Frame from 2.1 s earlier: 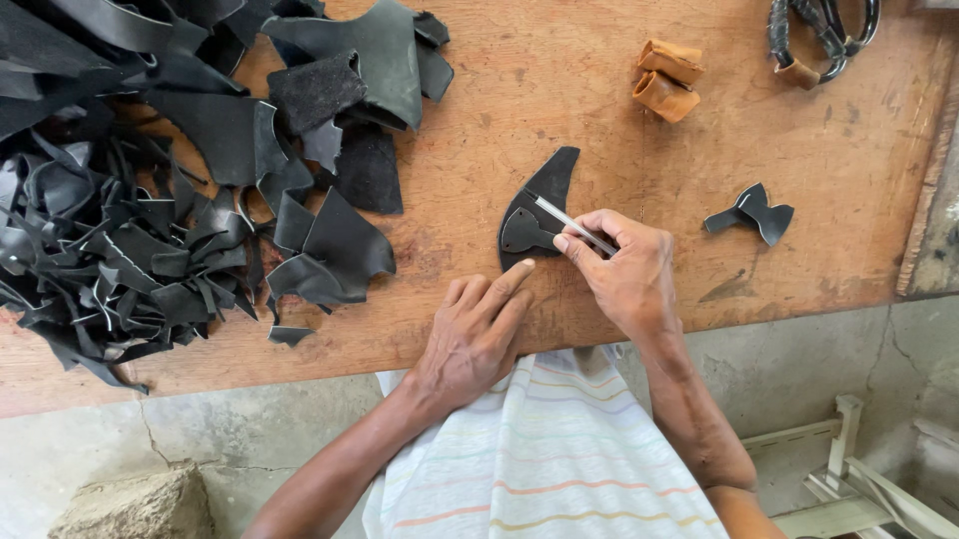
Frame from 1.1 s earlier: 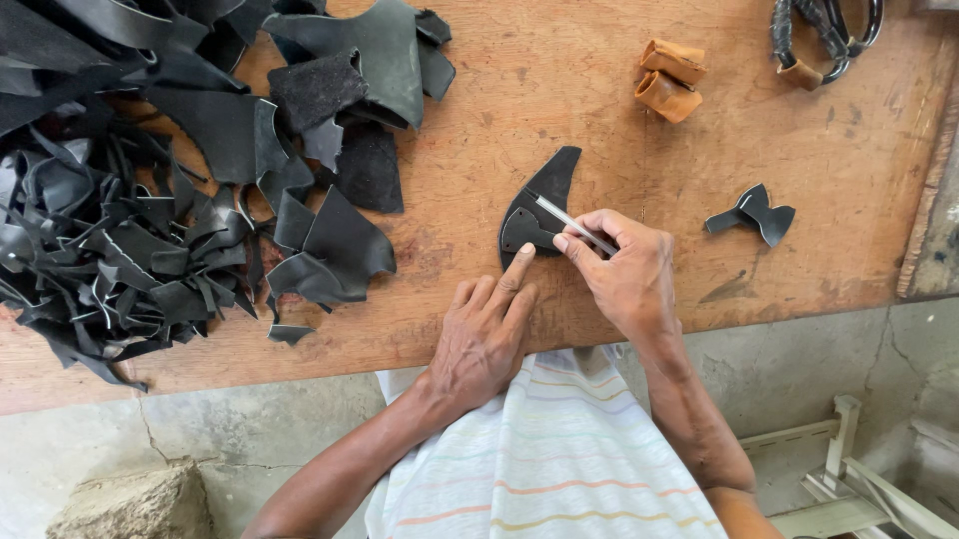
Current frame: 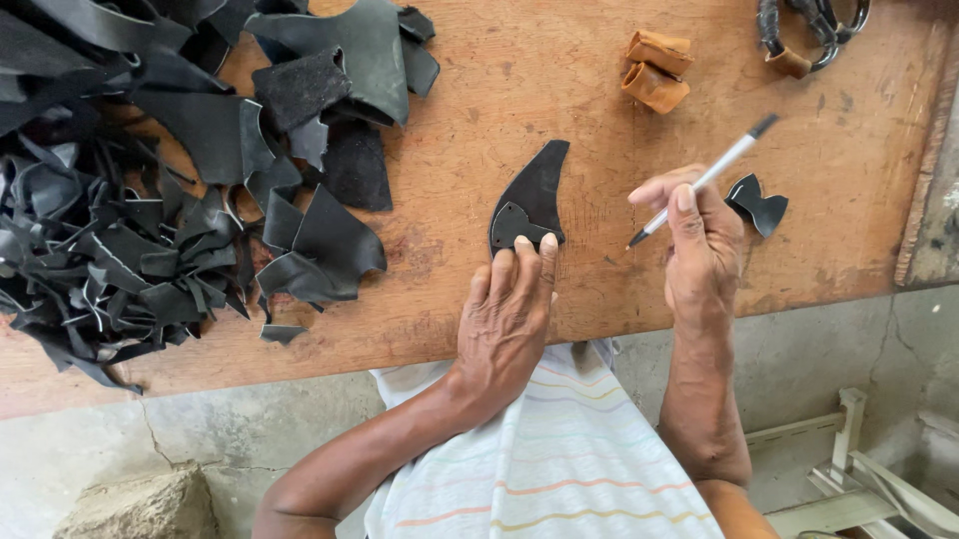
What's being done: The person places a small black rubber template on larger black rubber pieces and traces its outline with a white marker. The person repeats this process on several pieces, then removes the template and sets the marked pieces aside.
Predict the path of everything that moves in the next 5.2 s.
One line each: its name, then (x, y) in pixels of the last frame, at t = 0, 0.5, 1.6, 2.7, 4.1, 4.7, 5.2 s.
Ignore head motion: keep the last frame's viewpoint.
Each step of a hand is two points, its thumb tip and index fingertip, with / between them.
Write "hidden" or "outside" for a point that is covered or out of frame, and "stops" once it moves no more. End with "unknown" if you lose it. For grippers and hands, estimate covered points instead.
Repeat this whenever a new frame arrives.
white marker with black cap: (703, 180) (593, 205) (575, 214) (545, 240) (565, 203) (592, 186) (582, 202)
left hand: (534, 300)/(546, 237) (541, 295)/(545, 233) (554, 302)/(557, 238) (563, 314)/(568, 258) (559, 307)/(561, 248) (549, 298)/(553, 247) (544, 299)/(553, 242)
right hand: (676, 194)/(644, 203) (552, 211)/(550, 198) (533, 212)/(534, 200) (517, 243)/(516, 230) (527, 205)/(525, 195) (546, 193)/(541, 183) (541, 202)/(540, 192)

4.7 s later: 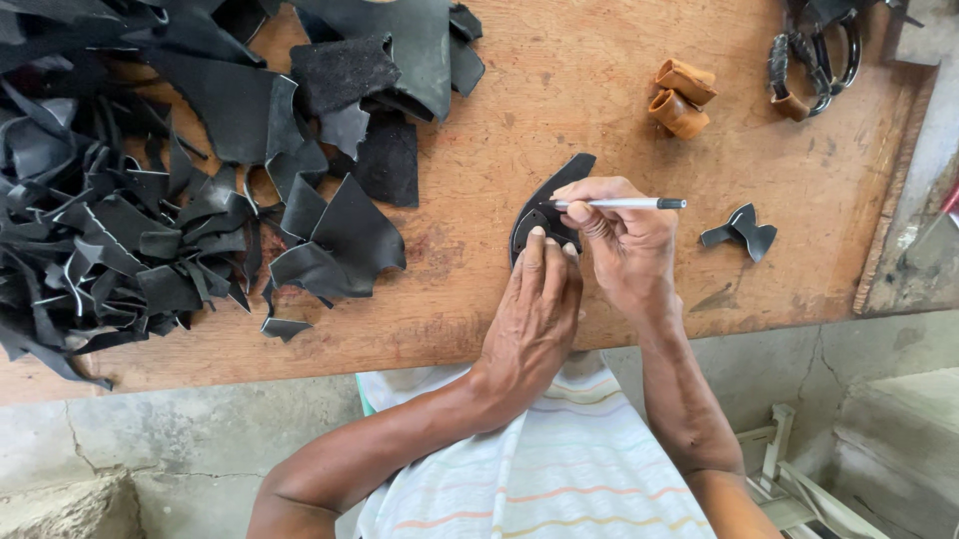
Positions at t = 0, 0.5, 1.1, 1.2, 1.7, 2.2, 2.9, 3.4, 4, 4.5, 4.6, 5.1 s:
white marker with black cap: (614, 204) (619, 218) (665, 254) (673, 256) (658, 246) (630, 213) (664, 251) (689, 273) (688, 278) (673, 285) (662, 284) (629, 279)
left hand: (552, 308)/(560, 258) (547, 308)/(562, 253) (563, 311)/(559, 250) (564, 311)/(560, 250) (559, 310)/(559, 253) (539, 315)/(560, 253) (544, 313)/(559, 254) (526, 291)/(560, 246) (519, 241)/(554, 242) (517, 233)/(559, 240) (521, 233)/(555, 239) (536, 247)/(552, 239)
right hand: (568, 206)/(564, 196) (563, 214)/(562, 204) (587, 246)/(588, 233) (592, 248)/(592, 235) (581, 244)/(584, 231) (558, 215)/(559, 206) (577, 245)/(578, 233) (592, 258)/(595, 249) (590, 264)/(591, 257) (568, 267)/(575, 253) (563, 264)/(567, 248) (540, 266)/(542, 253)

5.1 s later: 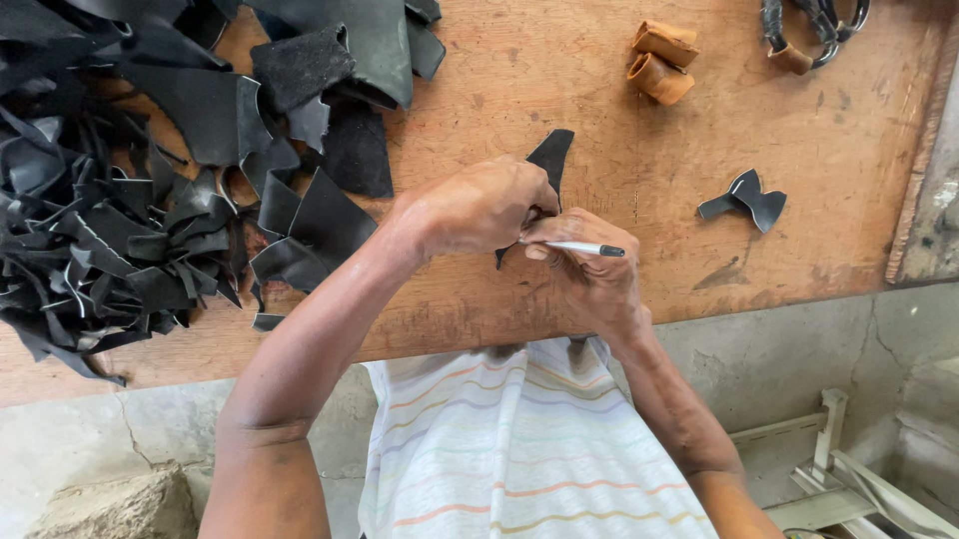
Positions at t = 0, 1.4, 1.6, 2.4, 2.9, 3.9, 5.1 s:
white marker with black cap: (572, 246) (626, 205) (588, 192) (590, 197) (660, 164) stops
small black paddle-shaped template: (526, 221) (526, 221) (526, 221) (539, 222) (540, 208) stops
curved fin-shaped black rubber piece: (535, 189) (535, 189) (535, 189) (533, 189) (501, 105) (589, 141) (727, 193)
left hand: (524, 230)/(541, 221) (519, 229)/(544, 218) (495, 209)/(501, 187) (517, 203)/(504, 182) (473, 117)/(475, 67) (510, 162)/(520, 110) (405, 62)/outside
right hand: (526, 248)/(526, 234) (593, 228)/(605, 222) (591, 211)/(609, 200) (560, 238)/(569, 223) (565, 230)/(572, 213) (603, 152)/(614, 99) (553, 234)/(566, 194)

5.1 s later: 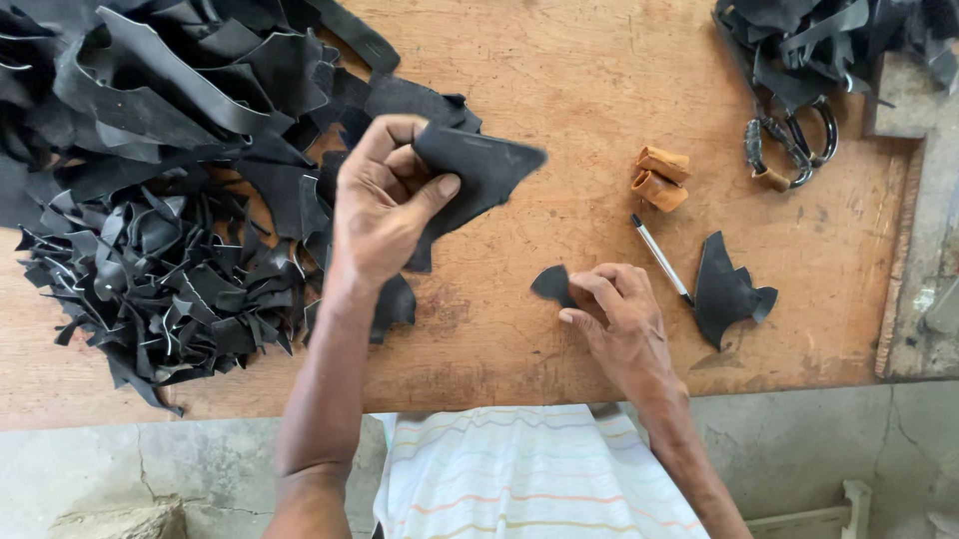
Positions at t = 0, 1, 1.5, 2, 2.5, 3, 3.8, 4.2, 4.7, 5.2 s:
small black paddle-shaped template: (559, 287) (608, 278) (579, 260) (572, 260) (546, 268) (546, 269) (548, 268) (550, 271) stops
triangular black rubber piece: (468, 175) (502, 240) (529, 264) (538, 272) (521, 266) (519, 265) (522, 263) stops
left hand: (457, 179)/(436, 135) (492, 243)/(489, 211) (519, 280)/(519, 243) (527, 273)/(523, 246) (502, 248)/(495, 218) (480, 243)/(475, 211) (525, 269)/(501, 224) (524, 274)/(501, 221) stops
right hand: (567, 313)/(580, 280) (605, 286)/(611, 277) (579, 274)/(571, 265) (586, 266)/(580, 260) (564, 273)/(570, 264) (561, 272)/(573, 264) (562, 273)/(575, 260) (581, 276)/(585, 264) (582, 283)/(585, 266) (583, 285)/(586, 269)

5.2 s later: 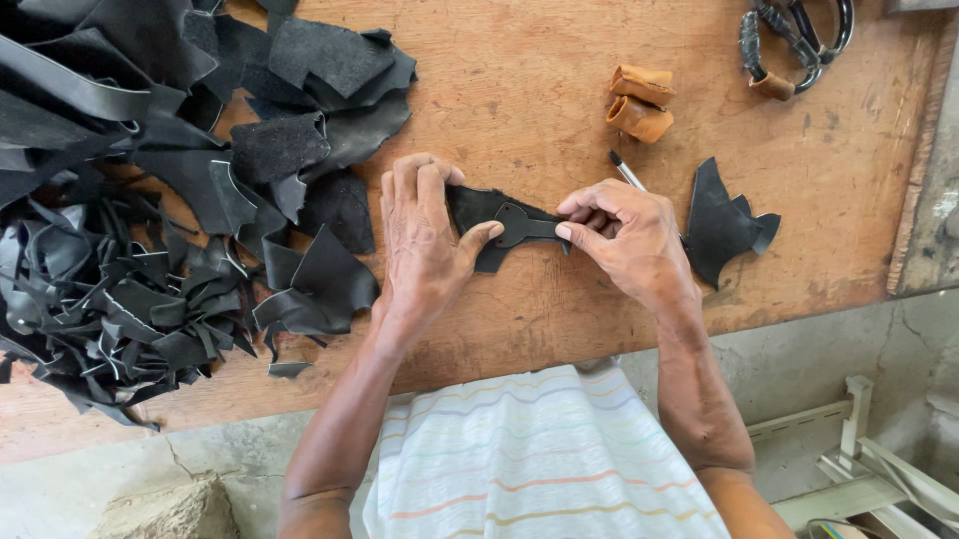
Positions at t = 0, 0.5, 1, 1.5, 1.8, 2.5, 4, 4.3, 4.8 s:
white marker with black cap: (644, 195) (644, 195) (644, 195) (641, 192) (632, 185) (582, 199) (538, 229) (533, 232) (559, 199)
left hand: (497, 233)/(458, 177) (494, 232)/(468, 183) (503, 260)/(519, 228) (525, 295)/(542, 226) (529, 291)/(545, 226) (551, 284)/(549, 221) (566, 301)/(571, 245) (568, 305)/(574, 251) (563, 283)/(561, 220)
right hand: (560, 231)/(562, 213) (559, 231)/(561, 211) (555, 230)/(561, 209) (631, 213)/(651, 190) (636, 206)/(643, 189) (546, 199)/(553, 189) (519, 239)/(520, 229) (515, 238)/(516, 226) (528, 201)/(532, 189)

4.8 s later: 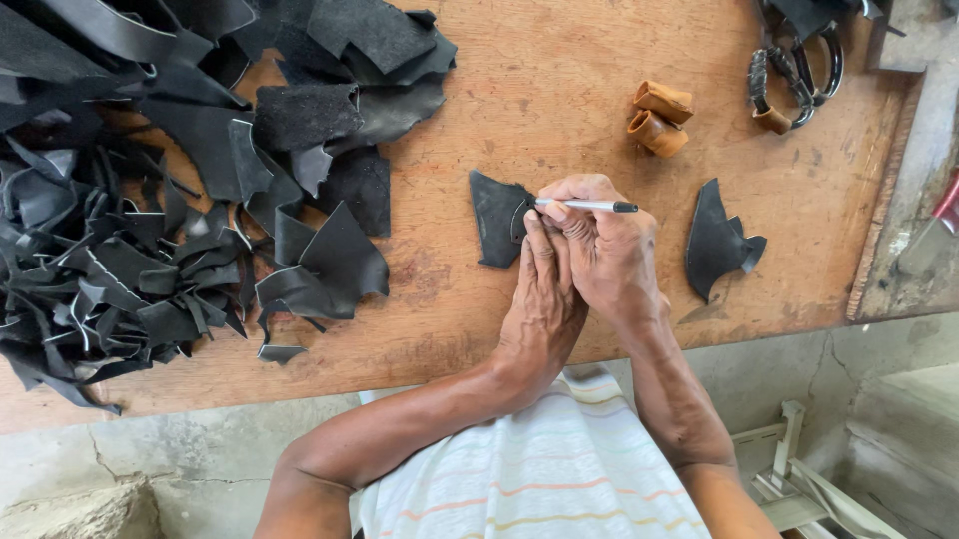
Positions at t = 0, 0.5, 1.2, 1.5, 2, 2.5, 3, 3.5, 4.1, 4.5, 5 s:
white marker with black cap: (586, 205) (565, 223) (591, 202) (591, 208) (607, 234) (634, 244) (615, 238) (586, 210) (640, 235) (636, 232) (627, 242)
left hand: (564, 290)/(569, 228) (564, 304)/(572, 250) (550, 292)/(562, 234) (542, 298)/(556, 243) (535, 298)/(557, 241) (535, 295)/(556, 236) (536, 296)/(557, 235) (541, 297)/(554, 244) (531, 288)/(557, 229) (530, 266)/(557, 241) (515, 238)/(556, 231)
right hand: (550, 205)/(554, 194) (540, 226)/(539, 216) (555, 200)/(559, 192) (557, 205)/(557, 196) (575, 226)/(577, 216) (600, 234)/(603, 225) (584, 229)/(586, 221) (557, 208)/(559, 199) (604, 230)/(612, 227) (600, 228)/(610, 225) (588, 239)/(598, 231)

